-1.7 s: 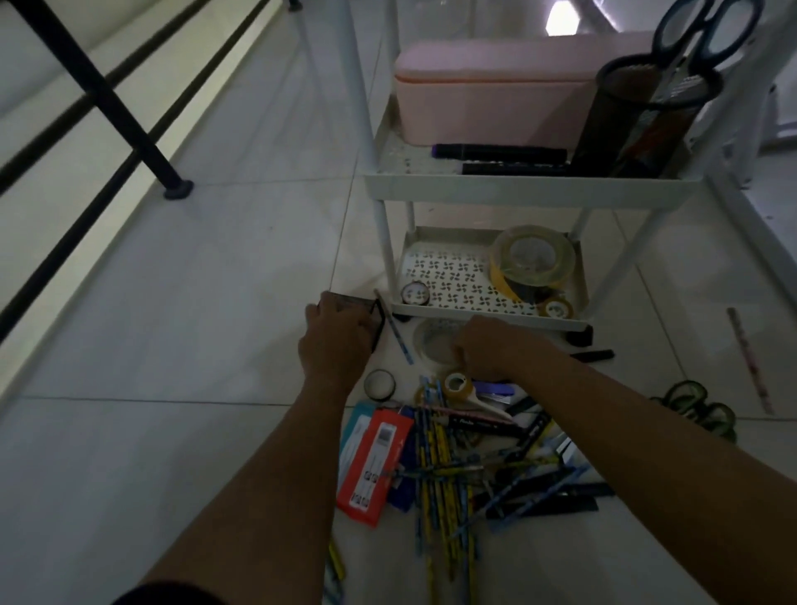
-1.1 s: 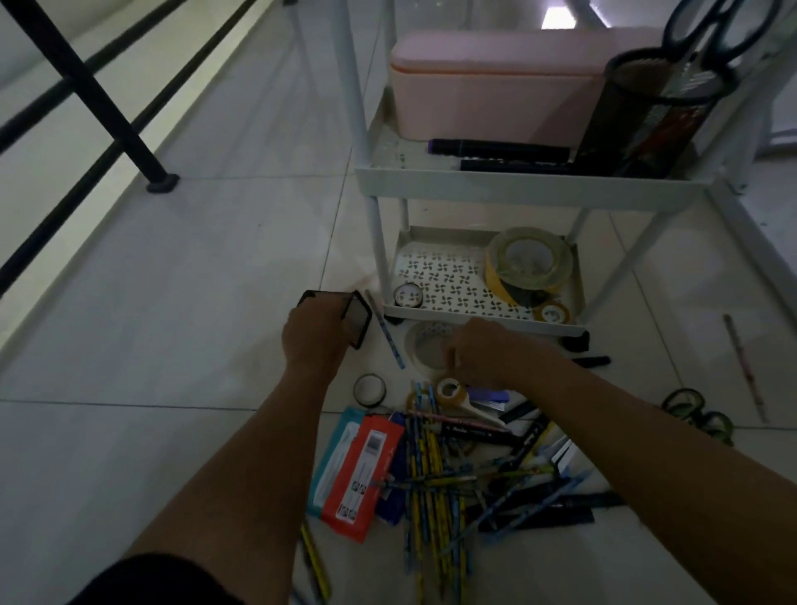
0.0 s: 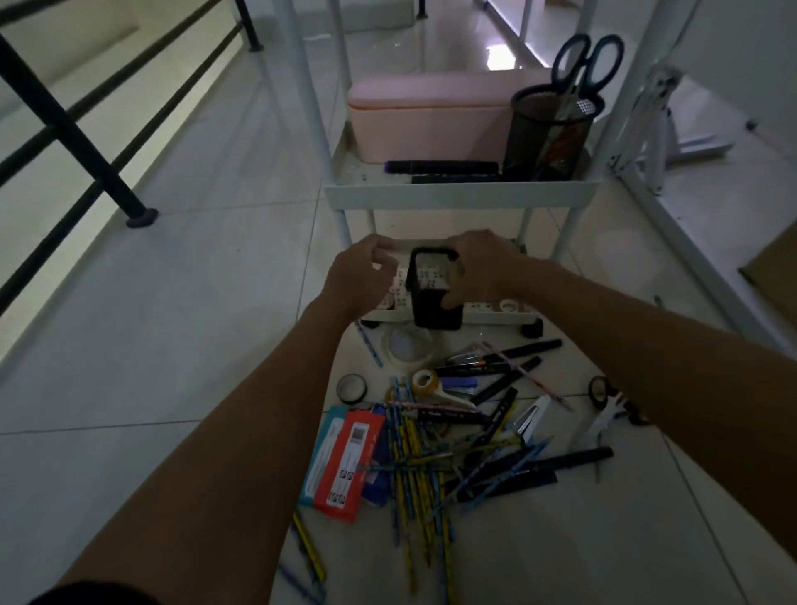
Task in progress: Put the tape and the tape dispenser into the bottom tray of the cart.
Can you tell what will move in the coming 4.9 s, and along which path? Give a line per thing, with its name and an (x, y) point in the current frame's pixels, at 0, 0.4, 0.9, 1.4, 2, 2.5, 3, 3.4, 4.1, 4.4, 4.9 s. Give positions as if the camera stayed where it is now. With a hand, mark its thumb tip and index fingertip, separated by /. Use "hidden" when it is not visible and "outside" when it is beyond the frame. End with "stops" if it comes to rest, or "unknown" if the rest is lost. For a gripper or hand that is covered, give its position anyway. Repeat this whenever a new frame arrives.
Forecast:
black square mesh pen holder: (435, 288) (429, 257) (421, 263) (426, 258) (425, 240) stops
wide clear tape roll: (407, 346) (407, 346) (407, 346) (415, 340) (414, 341) (429, 307) (401, 270) (393, 266) stops
left hand: (389, 257)/(396, 251) (394, 316)/(407, 311) (408, 343)/(408, 335) (414, 357)/(417, 343) (418, 361)/(422, 347) (413, 304)/(423, 285) (397, 288)/(402, 270) (390, 279)/(395, 267) (394, 290)/(394, 263) (401, 319)/(394, 308) (352, 394)/(345, 373)
right hand: (440, 307)/(444, 264) (432, 271)/(443, 214) (431, 279)/(431, 237) (450, 279)/(437, 271) (458, 276)/(433, 246) (482, 310)/(462, 300) (467, 284)/(449, 262) (452, 276)/(439, 234) (461, 301)/(440, 276) (442, 323)/(432, 311) (447, 370)/(455, 370)

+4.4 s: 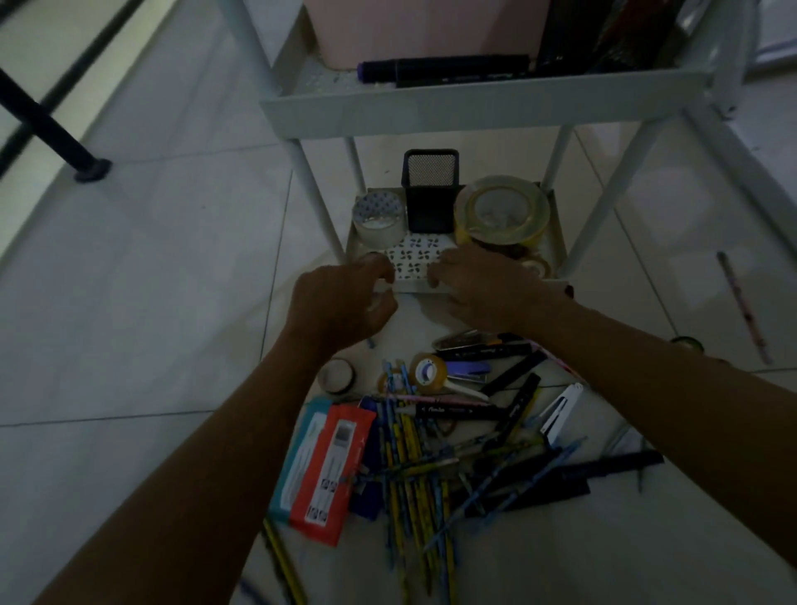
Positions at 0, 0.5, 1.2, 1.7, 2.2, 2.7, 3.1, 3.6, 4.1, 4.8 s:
small black tape roll: (336, 375) (335, 379) (290, 450) (289, 440) (328, 350) (385, 286) (408, 261) (406, 264) stops
small black tape roll: hidden hidden hidden hidden (399, 320) (440, 253) (444, 259) (448, 264) stops
small yellow tape roll: (428, 372) (428, 372) (428, 372) (428, 372) (428, 372) (428, 372) (428, 372) (428, 372) (429, 369) (396, 377)
red and teal packet: (324, 469) (324, 469) (324, 469) (307, 492) (312, 475) stops
left hand: (393, 292)/(385, 278) (338, 382)/(329, 356) (292, 428)/(282, 414) (293, 424)/(280, 414) (329, 344)/(321, 343) (374, 277)/(362, 279) (393, 253)/(384, 260) (416, 270)/(418, 248) (428, 366)/(423, 348) (398, 367)/(375, 366)
right hand: (447, 295)/(434, 279) (453, 354)/(463, 353) (355, 414)/(357, 407) (347, 416)/(345, 410) (405, 308)/(413, 305) (451, 252)/(464, 258) (455, 253)/(468, 261) (478, 261)/(465, 257) (489, 332)/(482, 333) (442, 391)/(447, 394)

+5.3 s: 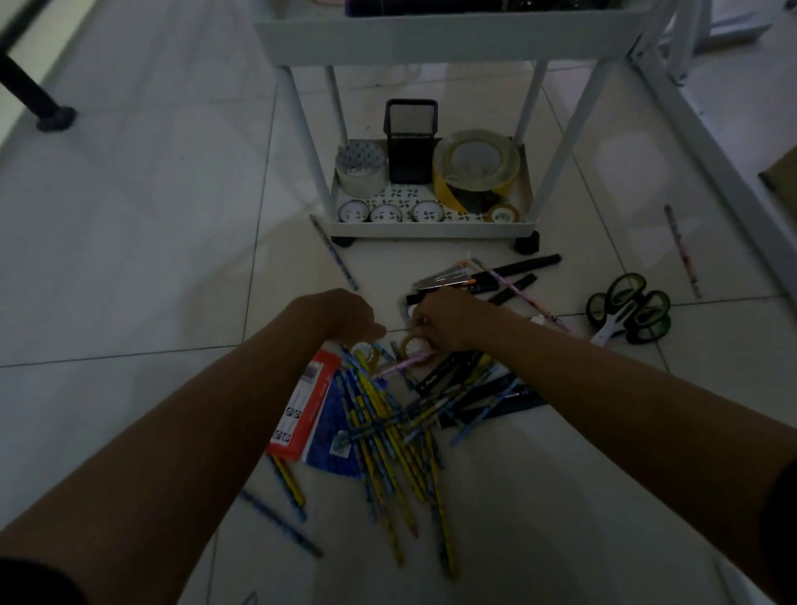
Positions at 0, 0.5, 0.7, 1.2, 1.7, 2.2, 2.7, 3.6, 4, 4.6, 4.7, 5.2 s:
small black tape roll: (427, 212) (427, 212) (427, 212) (427, 212) (427, 212) (406, 199) stops
small yellow tape roll: (364, 353) (354, 327) (346, 313) (379, 277) (383, 259) (387, 263) (396, 259) (442, 183) (485, 196) (494, 202) (495, 203) hidden
small yellow tape roll: (416, 347) (424, 332) (439, 260) (472, 205) (439, 204) (422, 195) (441, 211) (450, 212) stops
pink patterned pencil: (405, 363) (429, 361) stops
left hand: (378, 327)/(363, 328) (351, 318)/(343, 300) (345, 304)/(327, 288) (378, 271)/(350, 278) (380, 254)/(358, 275) (382, 261)/(367, 287) (391, 257)/(378, 279) (427, 192)/(428, 209) (435, 181)/(439, 187) (450, 196)/(444, 194) (456, 195)/(448, 198) (431, 192)/(436, 187)
right hand: (421, 329)/(421, 330) (427, 322)/(433, 316) (438, 257)/(454, 254) (472, 192)/(508, 194) (445, 199)/(448, 216) (431, 200)/(449, 180) (443, 204)/(456, 217) (427, 183)/(437, 192) (487, 190)/(491, 184) (505, 191)/(499, 187) (512, 186)/(503, 187) (501, 202)/(507, 213)

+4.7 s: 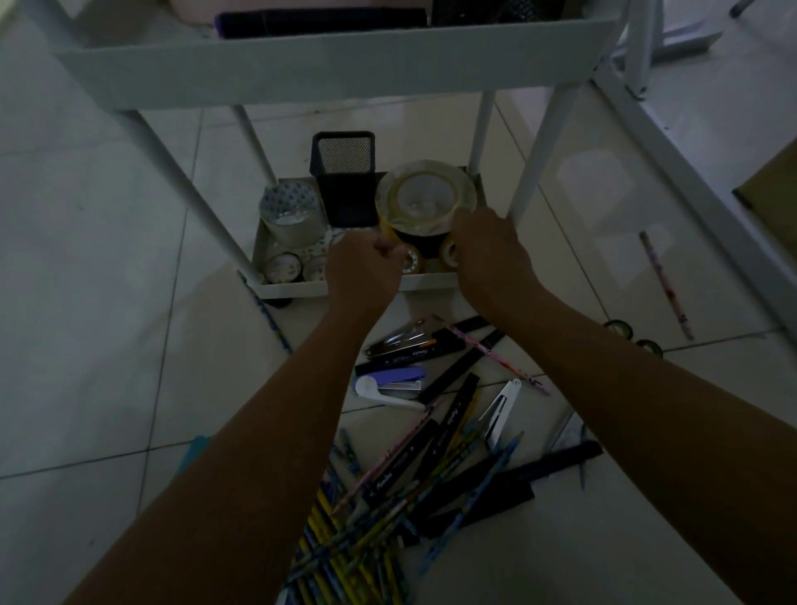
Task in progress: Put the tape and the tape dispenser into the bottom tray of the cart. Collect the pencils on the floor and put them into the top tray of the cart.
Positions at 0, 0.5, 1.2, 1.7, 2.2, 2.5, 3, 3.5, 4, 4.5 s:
small yellow tape roll: (450, 253) hidden hidden (465, 262) stops
red and teal packet: (196, 452) (196, 452) (196, 452) (196, 452) (196, 452) (196, 452) (211, 519) (212, 474) stops
dark blue packet: (262, 583) (262, 583) (262, 583) (262, 583) (262, 583) (262, 583) (262, 583) (260, 596) outside outside
bunch of blue and yellow pencils: (341, 549) (341, 549) (341, 549) (341, 549) (341, 549) (341, 549) (341, 564) (368, 553) (359, 554) (359, 554)
left hand: (404, 243)/(395, 246) (373, 242)/(380, 234) (389, 262)/(388, 245) (337, 383)/(340, 368) (305, 515)/(295, 497) (206, 574)/(212, 545) (188, 556)/(153, 504) (190, 479)/(170, 438) outside outside
right hand: (467, 234)/(458, 231) (457, 250)/(466, 260) (445, 256)/(463, 255) (419, 390)/(424, 390) (470, 505)/(472, 502) (375, 534)/(377, 521) outside/(276, 595) (364, 585)/(312, 580) (344, 595)/(411, 604) (371, 558)/(402, 573)

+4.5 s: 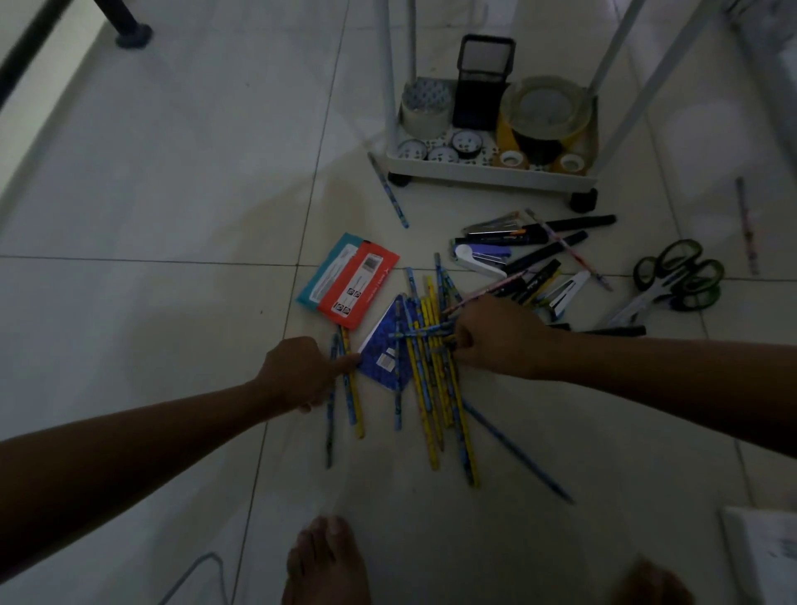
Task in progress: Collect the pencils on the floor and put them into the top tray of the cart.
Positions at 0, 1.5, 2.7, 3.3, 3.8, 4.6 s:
pink patterned pencil: (483, 292) (483, 292) (483, 292) (483, 292) (462, 288) (493, 263)
blue patterned pencil: (333, 399) (400, 291) (387, 329) (407, 273) hidden hidden
yellow patterned pencil: (352, 384) (355, 403) (355, 403) (369, 358) (429, 326) hidden
left hand: (346, 368)/(334, 370) (419, 311)/(405, 306) (381, 360)/(357, 363) (410, 287)/(414, 306) (440, 312)/(426, 324) (461, 260)/(465, 268)
right hand: (457, 348)/(482, 352) (496, 287)/(490, 284) (457, 350)/(485, 345) (475, 330)/(474, 329) (495, 309)/(480, 287) (479, 235)/(491, 240)

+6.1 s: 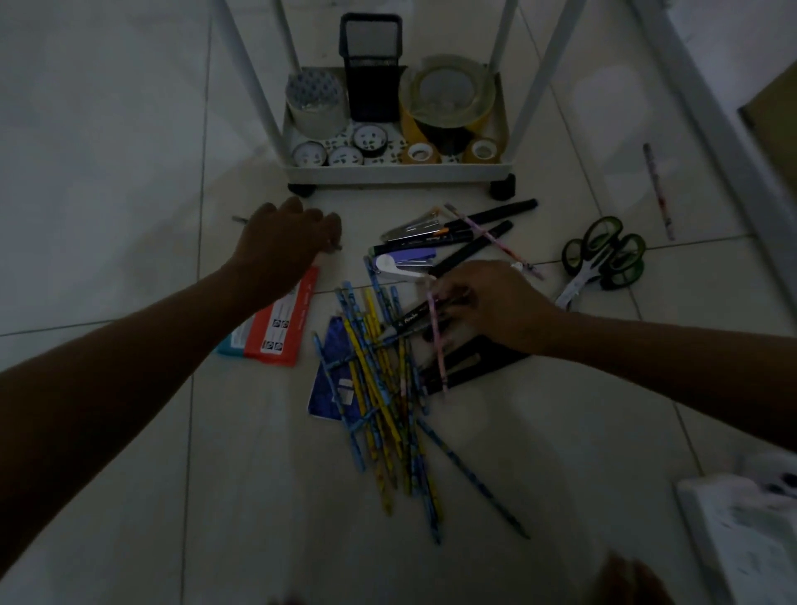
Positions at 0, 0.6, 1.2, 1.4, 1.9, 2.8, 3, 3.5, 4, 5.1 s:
bunch of blue and yellow pencils: (381, 387) (381, 387) (381, 387) (381, 385) (375, 380) (370, 387) (366, 383) (248, 409) (208, 400) (160, 456)
pink patterned pencil: (437, 337) (483, 328) (434, 355) (413, 357) (402, 357) (384, 368) (378, 357) (252, 373) (237, 393) hidden
blue patterned pencil: (286, 232) (335, 382) (351, 360) hidden hidden hidden hidden hidden hidden hidden
left hand: (314, 242)/(328, 228) (402, 294)/(390, 303) (347, 335)/(324, 319) (350, 345)/(319, 368) (361, 344)/(330, 333) (378, 350)/(353, 344) (368, 347)/(364, 356) (249, 365)/(257, 357) (219, 396)/(197, 392) (286, 376)/(280, 354)
right hand: (448, 309)/(441, 297) (482, 307)/(493, 313) (429, 356)/(435, 347) (405, 354)/(413, 358) (383, 334)/(406, 350) (375, 349)/(387, 367) (373, 348)/(384, 377) (269, 366)/(257, 394) (295, 394)/(297, 389) (372, 354)/(359, 348)

